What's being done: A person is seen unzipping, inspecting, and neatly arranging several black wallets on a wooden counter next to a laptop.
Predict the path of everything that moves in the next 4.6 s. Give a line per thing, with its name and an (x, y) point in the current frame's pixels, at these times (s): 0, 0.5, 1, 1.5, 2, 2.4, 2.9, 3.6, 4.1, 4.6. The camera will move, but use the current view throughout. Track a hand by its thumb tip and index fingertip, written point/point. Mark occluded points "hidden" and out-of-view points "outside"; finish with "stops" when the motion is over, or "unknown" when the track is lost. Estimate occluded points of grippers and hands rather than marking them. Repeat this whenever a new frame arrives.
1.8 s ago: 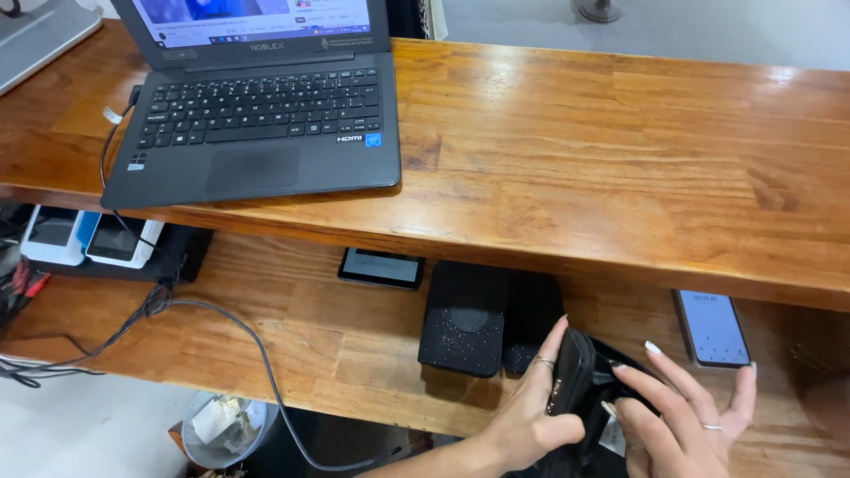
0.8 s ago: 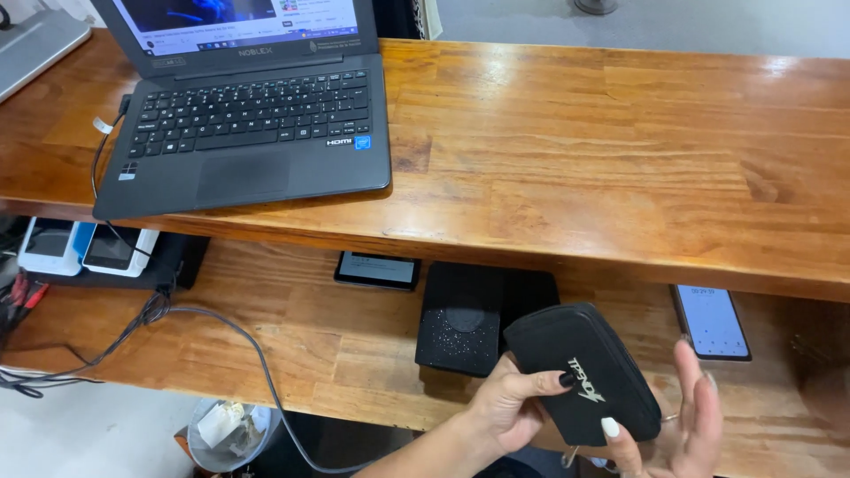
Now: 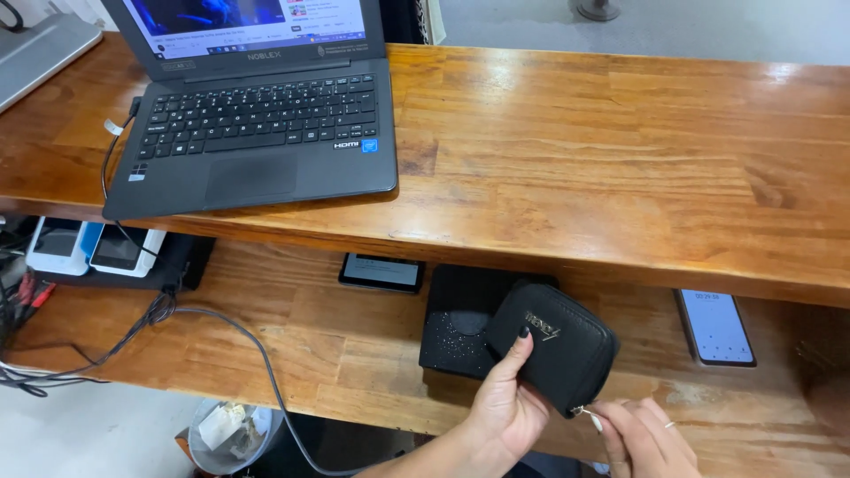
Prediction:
black wallet with gold logo: (551, 348) (585, 375) (606, 436) (577, 384) (632, 338) (601, 313) (618, 313) stops
black speckled wallet with round patch: (529, 281) (529, 281) (529, 281) (529, 281) (529, 281) (529, 281) (540, 330) (578, 363) (592, 420) (579, 436)
left hand: (525, 334)/(541, 327) (561, 362)/(565, 351) (591, 461)/(592, 421) (577, 395)/(568, 352) (538, 371)/(539, 350) (500, 362)/(504, 363) (514, 374)/(507, 333) (571, 398)/(536, 334) (548, 434)/(580, 387) (559, 421)/(571, 374)
right hand: (600, 412)/(593, 404) (658, 416)/(661, 446) (638, 399)/(632, 392) (642, 402)/(630, 346) (646, 371)/(668, 350) (570, 351)/(607, 317) (530, 367)/(585, 303) (550, 426)/(637, 351) (621, 402)/(607, 348) (650, 383)/(635, 374)

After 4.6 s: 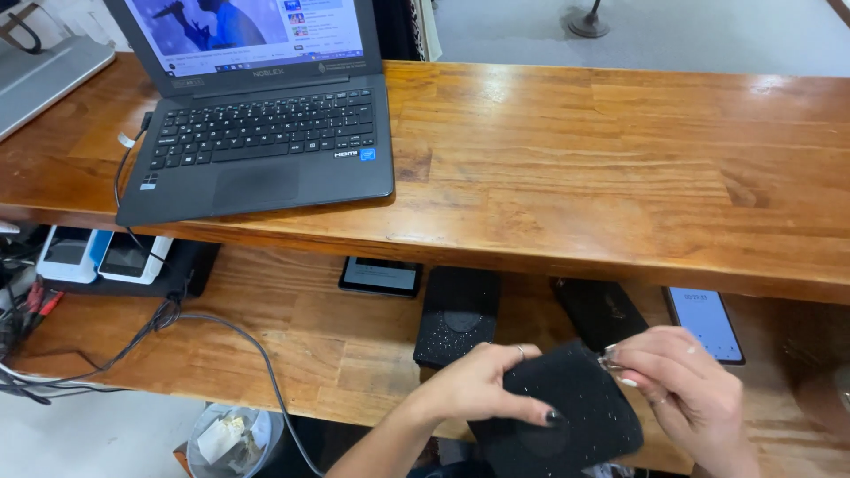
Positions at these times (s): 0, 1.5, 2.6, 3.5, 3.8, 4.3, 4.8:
black speckled wallet with round patch: (555, 413) (526, 332) (521, 328) (502, 328) (510, 331) (530, 322) (556, 343)
left hand: (547, 413)/(559, 370) (538, 375)/(507, 288) (524, 407)/(542, 358) (528, 385)/(511, 319) (522, 397)/(559, 376) (543, 401)/(553, 342) (562, 400)/(527, 321)
right hand: (632, 374)/(619, 368) (529, 431)/(550, 381) (591, 411)/(602, 381) (558, 413)/(554, 371) (537, 440)/(544, 381) (574, 408)/(581, 381) (587, 388)/(589, 372)

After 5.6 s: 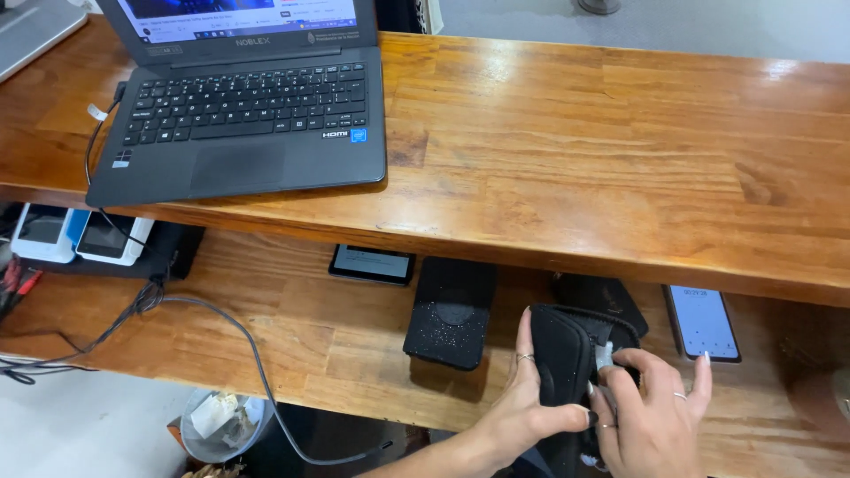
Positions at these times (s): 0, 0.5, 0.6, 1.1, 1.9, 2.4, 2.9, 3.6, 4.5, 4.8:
black speckled wallet with round patch: (579, 381) (606, 375) (606, 374) (602, 362) (547, 364) (563, 376) (567, 384) (573, 384) (533, 331) (525, 334)
left hand: (583, 417)/(521, 310) (621, 418)/(539, 311) (619, 415)/(540, 311) (612, 406)/(534, 303) (536, 364)/(502, 295) (552, 432)/(513, 300) (550, 433)/(532, 311) (558, 427)/(537, 308) (520, 341)/(506, 306) (502, 326)/(502, 309)
right hand: (598, 393)/(606, 380) (632, 394)/(631, 382) (628, 391)/(634, 370) (622, 377)/(627, 373) (565, 415)/(564, 423) (583, 397)/(574, 401) (607, 347)/(602, 355) (577, 431)/(591, 337) (541, 416)/(565, 373) (565, 411)/(569, 386)

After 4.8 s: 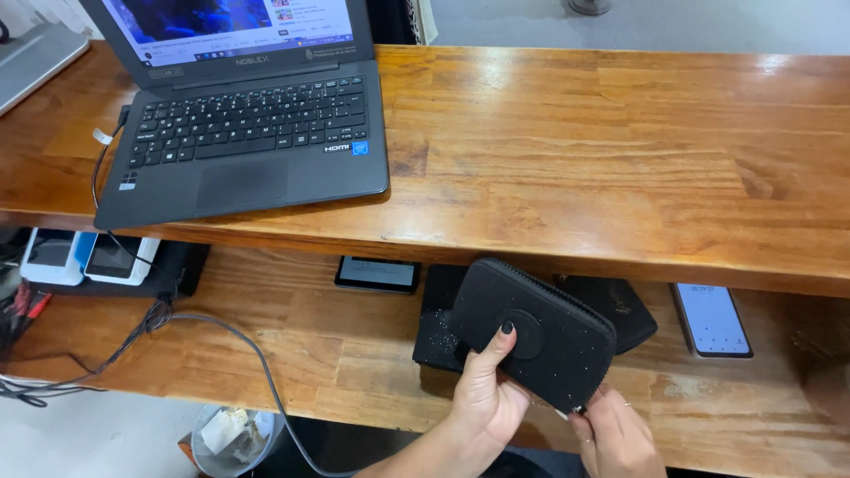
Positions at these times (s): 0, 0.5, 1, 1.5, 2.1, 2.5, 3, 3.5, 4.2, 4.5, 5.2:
black speckled wallet with round patch: (534, 335) (584, 388) (567, 378) (578, 394) (605, 424) (570, 380) (644, 305) (511, 171) (521, 171) stops
black speckled wallet with round patch: (440, 319) (440, 319) (440, 319) (440, 319) (440, 319) (440, 319) (460, 313) (463, 315) (573, 357) (567, 369) (707, 232)
left hand: (510, 328)/(509, 310) (558, 381)/(549, 350) (561, 380)/(550, 340) (568, 401)/(573, 369) (590, 456)/(586, 414) (562, 357)/(530, 314) (519, 363)/(464, 278) (493, 352)/(449, 276) (577, 445)/(545, 313) (563, 398)/(549, 355) (576, 277)/(550, 216)
right hand: (577, 411)/(580, 385) (674, 409)/(671, 409) (623, 440)/(635, 369) (670, 415)/(668, 400) (582, 349)/(564, 344) (581, 419)/(615, 346) (650, 334)/(705, 282) (528, 176)/(588, 120) (600, 365)/(591, 331) (597, 374)/(590, 345) (738, 244)/(783, 200)

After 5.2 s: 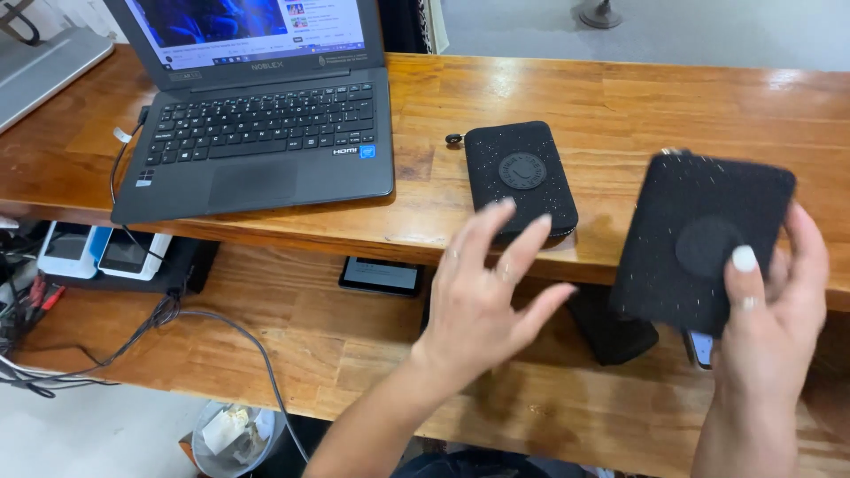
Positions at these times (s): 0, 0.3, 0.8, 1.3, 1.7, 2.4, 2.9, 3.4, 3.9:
black wallet with gold logo: (611, 329) (611, 329) (611, 329) (596, 314) (575, 375) (817, 207) (690, 200) (692, 192) (707, 196)
black speckled wallet with round patch: (704, 244) (623, 182) (607, 189) stops
black speckled wallet with round patch: (454, 323) (454, 323) (454, 323) (454, 323) (454, 323) (455, 319) (452, 319) (484, 333) (516, 365)
left hand: (571, 286)/(545, 224) (533, 249)/(539, 187) (506, 243)/(530, 192) (557, 447)/(559, 402) (527, 361)/(532, 337) (505, 363)/(473, 297) (486, 358)/(464, 299) (511, 381)/(471, 308) (495, 377)/(517, 340)
right hand: (734, 256)/(779, 213) (650, 189)/(677, 153) (634, 204)/(654, 166) (571, 337)/(628, 289) (557, 414)/(597, 344) (761, 231)/(823, 237) (693, 195)/(713, 174) (678, 200)/(736, 162) (606, 372)/(607, 329)

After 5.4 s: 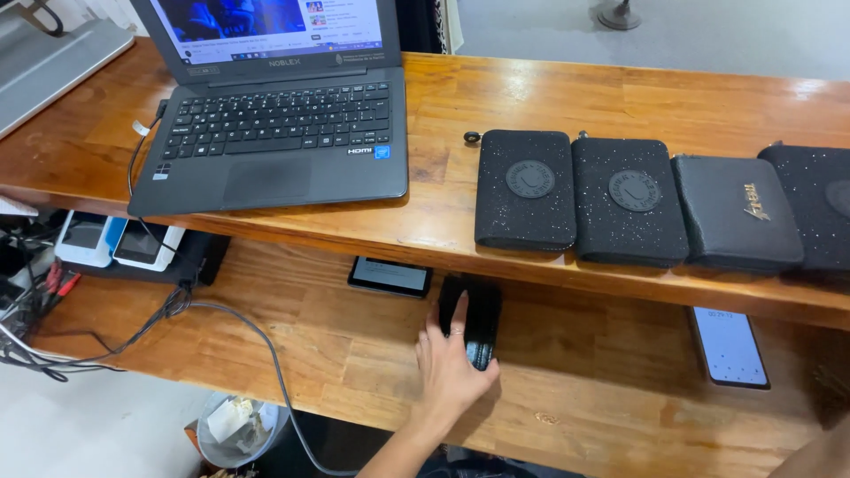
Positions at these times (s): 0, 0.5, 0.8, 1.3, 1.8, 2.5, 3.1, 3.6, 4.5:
black speckled wallet with round patch: (630, 200) (630, 200) (630, 200) (630, 200) (630, 200) (627, 201) (573, 389) (548, 415) (517, 351)
glossy black wallet with white lettering: (470, 320) (557, 370) (550, 385) (618, 352) (533, 164) stops
left hand: (495, 361)/(463, 291) (566, 449)/(527, 335) (537, 422)/(533, 359) (554, 456)/(523, 329) (546, 459)/(538, 385) (521, 425)/(541, 394) (546, 389)/(541, 362) (546, 420)/(551, 385) (483, 318)/(501, 336)

